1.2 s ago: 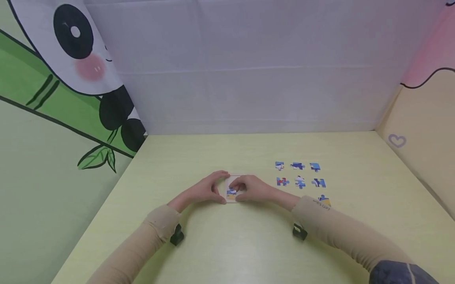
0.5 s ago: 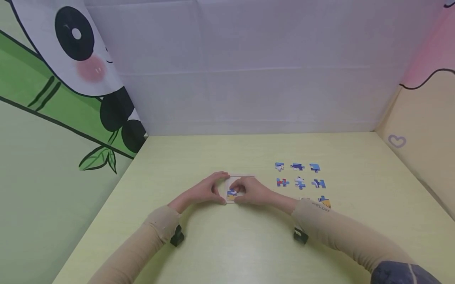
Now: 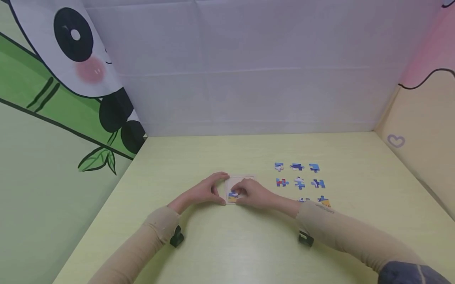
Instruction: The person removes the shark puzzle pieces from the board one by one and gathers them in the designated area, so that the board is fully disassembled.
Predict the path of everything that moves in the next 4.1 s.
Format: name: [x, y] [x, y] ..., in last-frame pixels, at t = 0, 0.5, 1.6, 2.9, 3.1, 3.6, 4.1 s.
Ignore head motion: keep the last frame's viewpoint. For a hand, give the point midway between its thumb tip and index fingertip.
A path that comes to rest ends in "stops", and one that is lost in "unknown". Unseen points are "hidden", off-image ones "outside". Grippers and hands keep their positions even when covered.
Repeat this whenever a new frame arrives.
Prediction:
blue and orange puzzle piece: [233, 197] [246, 198] [284, 199] [283, 203] stops
right hand: [228, 196] [240, 197] [277, 198] [277, 202] stops

